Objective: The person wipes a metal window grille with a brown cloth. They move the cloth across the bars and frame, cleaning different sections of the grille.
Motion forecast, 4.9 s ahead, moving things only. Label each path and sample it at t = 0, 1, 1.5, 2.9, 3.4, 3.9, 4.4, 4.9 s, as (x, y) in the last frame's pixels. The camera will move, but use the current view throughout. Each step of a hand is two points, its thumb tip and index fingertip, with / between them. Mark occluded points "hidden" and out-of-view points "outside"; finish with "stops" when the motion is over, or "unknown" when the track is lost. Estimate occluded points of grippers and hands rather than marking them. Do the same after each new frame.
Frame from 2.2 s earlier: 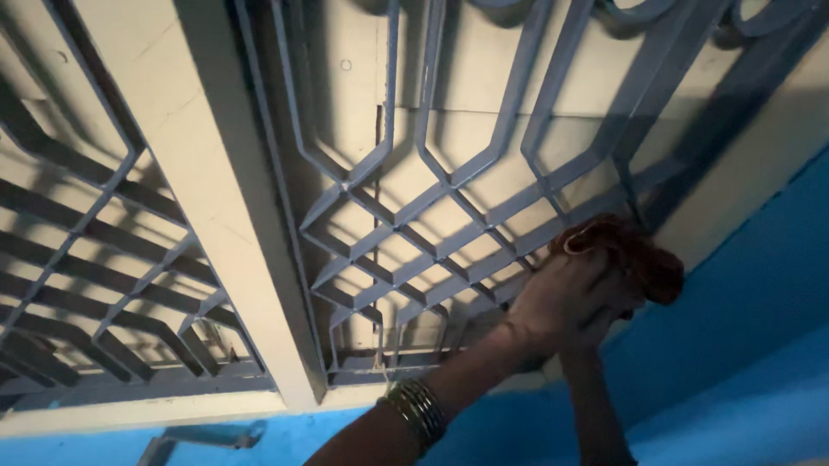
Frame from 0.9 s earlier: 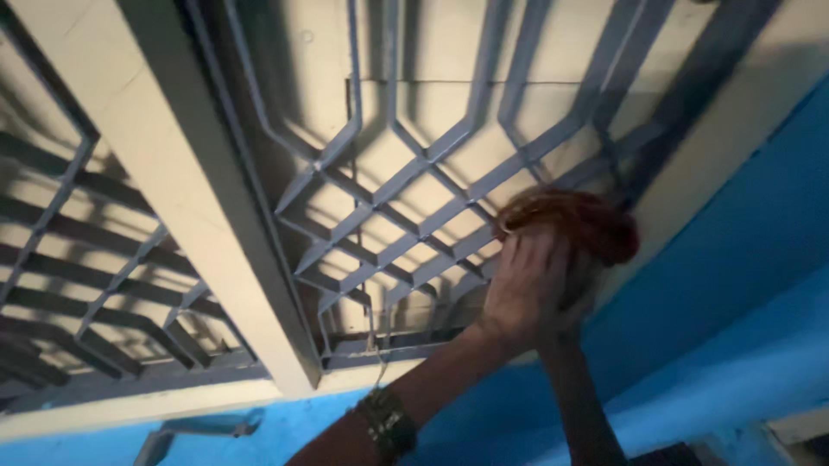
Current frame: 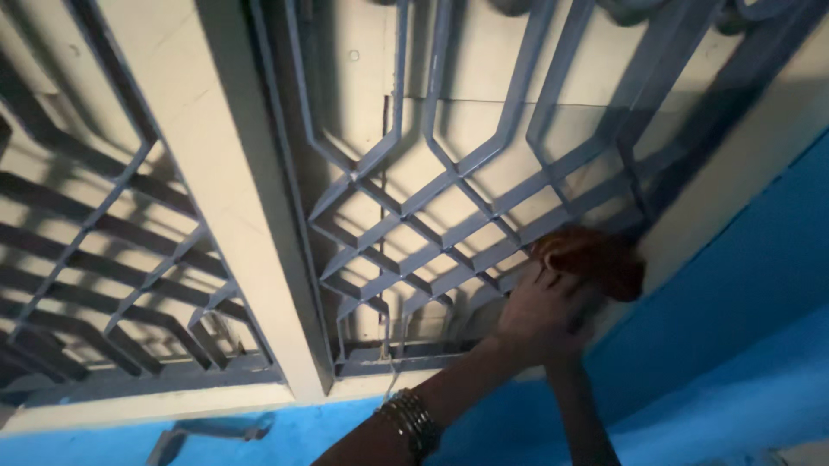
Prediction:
brown striped cloth: (593, 259) (573, 303) (543, 353) outside outside outside hidden hidden
left hand: (586, 321)/(600, 290) (559, 346)/(566, 327) (538, 381)/(549, 352) outside outside outside unknown
right hand: (550, 306)/(572, 280) (536, 318)/(555, 297) (513, 373)/(532, 349) outside outside outside unknown

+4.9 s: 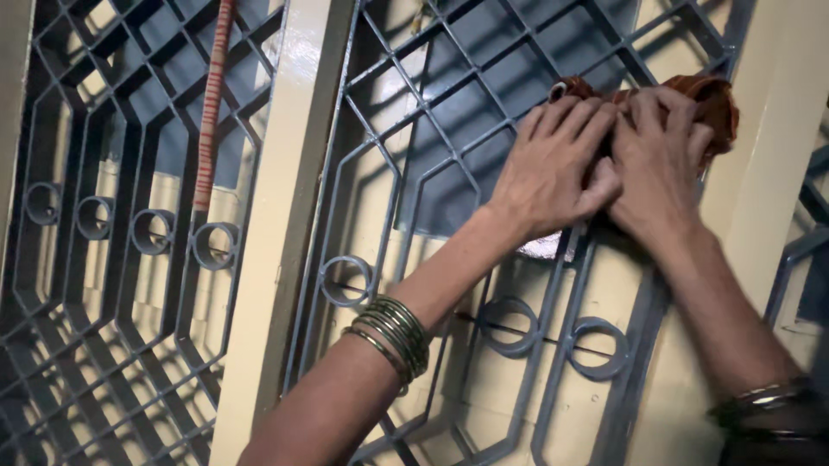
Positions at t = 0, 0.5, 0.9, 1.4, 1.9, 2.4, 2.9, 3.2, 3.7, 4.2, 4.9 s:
brown striped cloth: (654, 111) (648, 139) (665, 24) (603, 2) (643, 6) outside outside outside outside outside outside
left hand: (606, 175)/(607, 111) (610, 143)/(599, 81) (537, 62)/outside (513, 34)/outside (511, 69)/outside (510, 84)/outside (508, 73)/outside (510, 71)/outside (666, 3)/outside outside outside
right hand: (604, 163)/(615, 124) (587, 123)/(599, 105) (667, 26)/(671, 22) (561, 21)/outside (597, 27)/outside outside outside (635, 19)/outside (655, 2)/outside outside outside

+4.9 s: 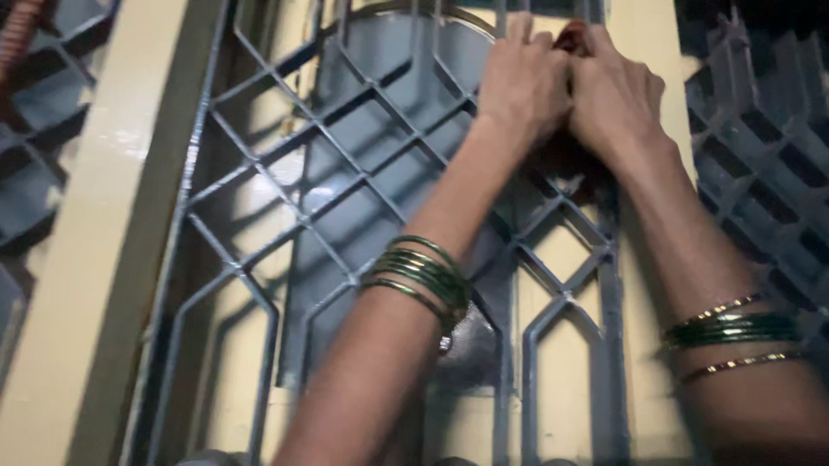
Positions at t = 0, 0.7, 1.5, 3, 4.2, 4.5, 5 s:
brown striped cloth: (570, 91) (586, 146) (573, 165) (551, 172) (584, 154) (590, 170) (590, 185)
left hand: (557, 88)/(553, 73) (572, 208)/(575, 176) (542, 131)/(532, 112) (535, 161)/(541, 142) (578, 167)/(579, 132) (591, 211)/(584, 169) (575, 204)/(574, 190)
right hand: (575, 91)/(568, 70) (589, 203)/(570, 167) (554, 103)/(559, 90) (568, 120)/(580, 83) (575, 135)/(562, 86) (597, 214)/(574, 151) (585, 202)/(573, 157)

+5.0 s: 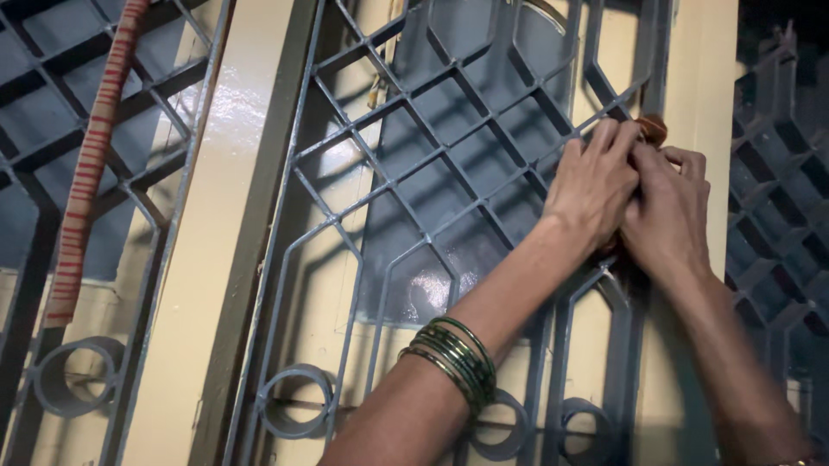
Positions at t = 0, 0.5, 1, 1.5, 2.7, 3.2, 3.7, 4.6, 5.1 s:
brown striped cloth: (635, 175) (679, 166) (636, 138) (622, 137) (656, 70) (640, 110) (631, 98) (616, 61) (617, 66)
left hand: (618, 190)/(618, 177) (643, 153)/(652, 121) (602, 129)/(607, 92) (606, 139)/(613, 105) (656, 100)/(642, 63) (627, 148)/(631, 123) (586, 87)/(587, 62) outside (593, 37)/(596, 2)
right hand: (629, 189)/(625, 148) (714, 90)/(722, 74) (628, 52)/(711, 22) (637, 97)/(631, 75) (655, 37)/outside (655, 107)/(647, 57) (596, 60)/(595, 24) outside outside

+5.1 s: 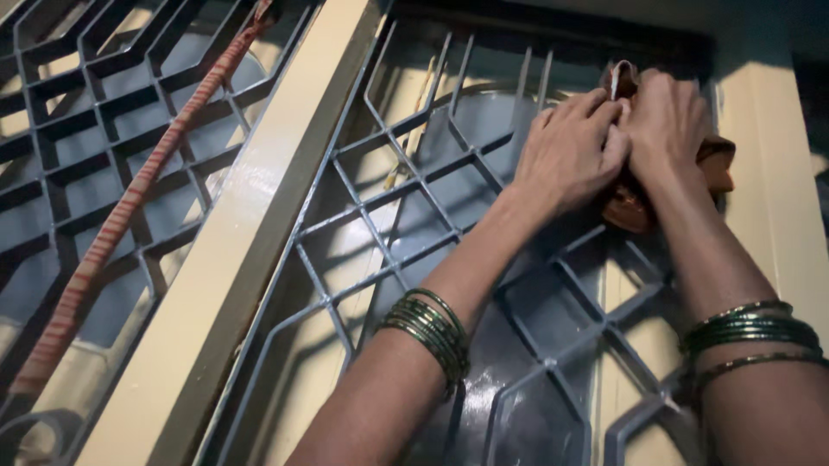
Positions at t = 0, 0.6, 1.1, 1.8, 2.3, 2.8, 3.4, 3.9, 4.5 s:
brown striped cloth: (654, 162) (647, 172) (587, 121) (598, 111) (601, 120) (600, 143) (536, 98) (538, 104) (546, 119)
left hand: (618, 132)/(619, 101) (608, 205)/(607, 162) (567, 124)/(550, 101) (587, 114)/(587, 74) (590, 116)/(591, 104) (579, 175)/(587, 131) (523, 134)/(527, 114) (541, 116)/(525, 72) (540, 137)/(529, 88)
right hand: (622, 97)/(641, 92) (625, 163)/(630, 145) (580, 110)/(612, 75) (615, 68)/(632, 60) (630, 75)/(643, 56) (602, 126)/(623, 115) (534, 102)/(578, 62) (548, 59)/(589, 36) (556, 72)/(581, 47)

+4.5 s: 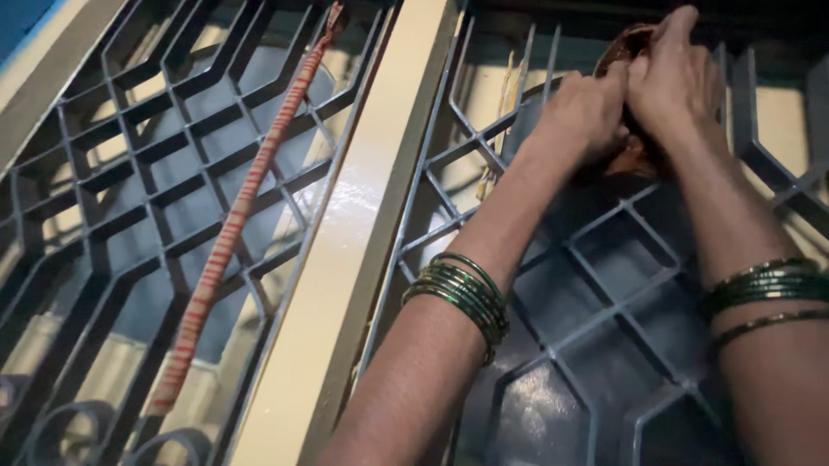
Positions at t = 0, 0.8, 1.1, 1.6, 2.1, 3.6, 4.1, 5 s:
brown striped cloth: (631, 110) (626, 113) (619, 107) (576, 90) (579, 97) (578, 136) (527, 98) (521, 97)
left hand: (626, 130)/(613, 77) (610, 164)/(626, 145) (615, 170)/(617, 161) (571, 151)/(564, 90) (581, 75)/outside (541, 205)/(544, 129) (517, 104)/(520, 19) (516, 72)/outside
right hand: (642, 58)/(673, 29) (633, 124)/(669, 98) (632, 143)/(653, 95) (583, 95)/(604, 65) (569, 14)/(601, 7) (557, 162)/(560, 143) (528, 92)/(559, 24) (538, 32)/outside

